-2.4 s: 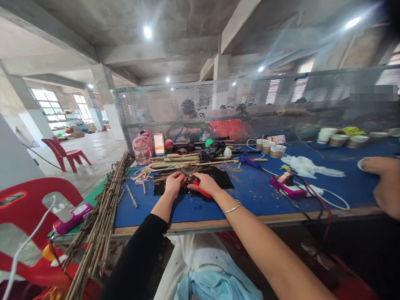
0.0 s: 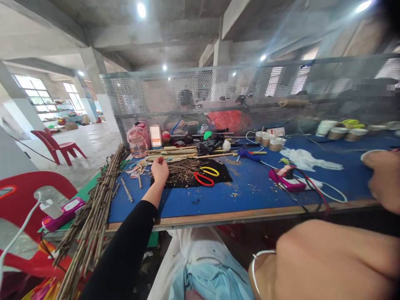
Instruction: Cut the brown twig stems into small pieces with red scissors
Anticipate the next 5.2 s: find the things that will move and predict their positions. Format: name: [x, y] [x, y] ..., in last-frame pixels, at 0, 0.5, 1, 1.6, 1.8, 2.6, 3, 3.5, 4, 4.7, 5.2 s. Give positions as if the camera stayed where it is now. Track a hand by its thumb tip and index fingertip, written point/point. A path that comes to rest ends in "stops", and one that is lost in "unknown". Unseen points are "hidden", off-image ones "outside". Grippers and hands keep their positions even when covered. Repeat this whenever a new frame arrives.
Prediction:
red and yellow handled scissors: [201, 174] [201, 174] [202, 174] [204, 173] [203, 163] [197, 167] [202, 163] [203, 162] [196, 171] [193, 172] [192, 172]
brown twig stem: hidden hidden [169, 151] [180, 160] [185, 160] [184, 164] [186, 163] [189, 166] [186, 162] stops

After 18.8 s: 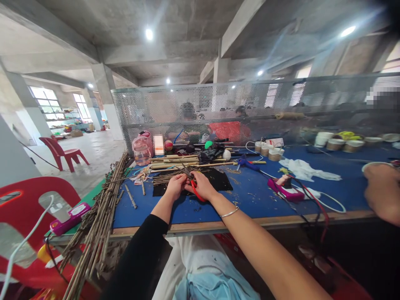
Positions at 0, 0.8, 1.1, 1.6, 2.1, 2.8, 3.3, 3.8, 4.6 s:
right hand: [185, 187]/[189, 174] [186, 187]/[189, 177] [186, 187]/[189, 176] [187, 186]/[188, 178] [186, 186]/[188, 177] [184, 189]/[188, 176] [185, 187]/[188, 178] [186, 188]/[189, 182] [185, 189]/[188, 182]

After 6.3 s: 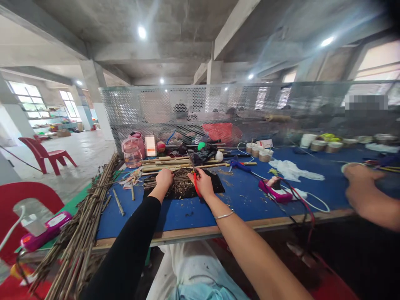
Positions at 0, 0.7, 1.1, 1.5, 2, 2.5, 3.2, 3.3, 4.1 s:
red and yellow handled scissors: [195, 176] [193, 175] [191, 179] [187, 184] [186, 184] stops
brown twig stem: hidden [166, 149] [176, 173] [179, 177] stops
left hand: [173, 175]/[173, 178] [165, 156]/[165, 156] [179, 175]/[177, 177] [182, 184]/[180, 183] [185, 187]/[183, 185] [184, 187]/[182, 184] [184, 187]/[182, 183] [183, 187]/[181, 183] [184, 183]/[181, 183]
right hand: [189, 174]/[193, 170] [188, 175]/[192, 171] [185, 182]/[188, 174] [181, 187]/[184, 176] [180, 186]/[183, 175] [179, 186]/[181, 179] [179, 187]/[183, 180] [179, 187]/[182, 180] [178, 187]/[183, 176]

